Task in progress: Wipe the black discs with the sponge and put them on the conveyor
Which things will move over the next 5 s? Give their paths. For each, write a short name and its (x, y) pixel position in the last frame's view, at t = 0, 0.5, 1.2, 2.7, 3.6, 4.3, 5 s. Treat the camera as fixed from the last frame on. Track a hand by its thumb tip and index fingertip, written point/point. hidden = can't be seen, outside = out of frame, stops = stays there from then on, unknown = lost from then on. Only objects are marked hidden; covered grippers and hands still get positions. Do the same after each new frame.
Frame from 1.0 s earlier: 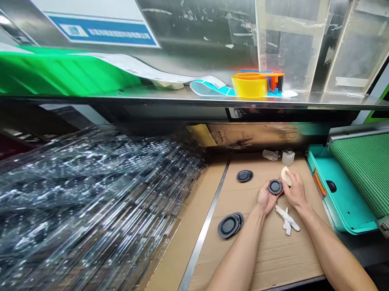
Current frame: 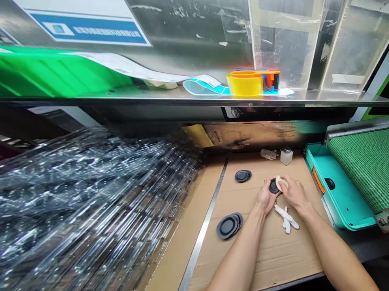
black disc: (274, 186) (274, 184) (270, 185) (278, 190) (279, 191) (281, 194) (281, 195)
cream half-round sponge: (279, 183) (280, 177) (290, 177) stops
right hand: (280, 185)/(278, 181) (278, 182)/(280, 178) (290, 178)/(292, 176) (286, 181)/(284, 183) (283, 185)/(281, 186) (283, 186)/(283, 191) (282, 186)/(281, 189)

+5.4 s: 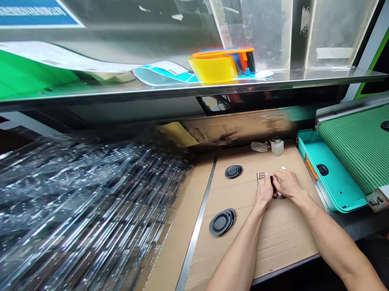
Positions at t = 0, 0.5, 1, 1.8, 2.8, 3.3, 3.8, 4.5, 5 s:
black disc: (274, 185) (274, 186) (268, 183) (258, 176) (261, 175) (260, 179) (258, 176) (257, 174) (267, 179)
cream half-round sponge: (283, 169) (284, 170) (284, 171) (285, 173) (259, 181) (280, 169) stops
left hand: (268, 173)/(277, 190) (268, 172)/(277, 190) (260, 172)/(273, 181) (251, 172)/(261, 167) (254, 172)/(262, 169) (251, 174)/(259, 171) (249, 172)/(256, 169) (246, 169)/(259, 168) (278, 181)/(257, 162)
right hand: (274, 178)/(274, 181) (274, 177)/(273, 181) (276, 175)/(274, 177) (282, 174)/(283, 168) (264, 187)/(262, 181) (278, 174)/(278, 171) (278, 174)/(280, 168) stops

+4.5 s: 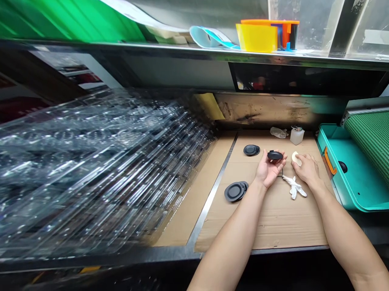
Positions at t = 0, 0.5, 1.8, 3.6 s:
black disc: (275, 156) (284, 162) (280, 171) hidden
stack of black discs: (236, 192) (236, 192) (236, 192) outside
left hand: (266, 149)/(278, 150) (296, 166)/(278, 143) (284, 178)/(283, 163) outside/(297, 284)
right hand: (294, 162)/(296, 157) (295, 163)/(296, 157) (295, 162)/(296, 158) outside

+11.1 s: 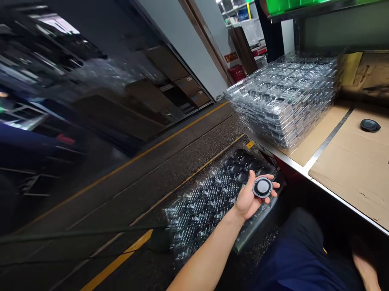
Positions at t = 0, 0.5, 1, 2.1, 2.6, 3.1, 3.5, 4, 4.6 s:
black disc: hidden hidden hidden outside outside outside (373, 150) (381, 158) outside
left hand: (253, 170)/(272, 178) (259, 173)/(262, 169) (260, 183)/(257, 175) outside unknown

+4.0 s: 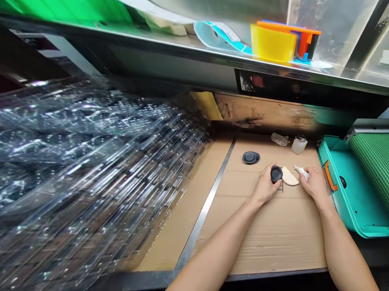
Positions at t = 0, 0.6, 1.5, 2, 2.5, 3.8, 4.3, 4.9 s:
cream half-round sponge: (289, 177) (289, 177) (289, 177) (289, 177) (289, 177) (285, 173) (294, 166) (287, 178)
white cloth: (302, 172) (290, 179) (293, 181) (293, 180) (306, 180) (310, 182) (310, 182) (311, 157)
black disc: (277, 174) (280, 174) (269, 171) (270, 170) (267, 174) (269, 170) stops
left hand: (280, 180)/(277, 165) (287, 182)/(280, 166) (261, 162)/(275, 165) (260, 161)/(275, 163) (265, 166)/(279, 167) (262, 163)/(272, 163) stops
right hand: (303, 174)/(303, 171) (290, 172)/(291, 174) (292, 169)/(292, 173) (292, 168)/(293, 172) (292, 169)/(291, 172) (284, 181)/(282, 172) (288, 175)/(289, 167) (311, 155)/(310, 152)

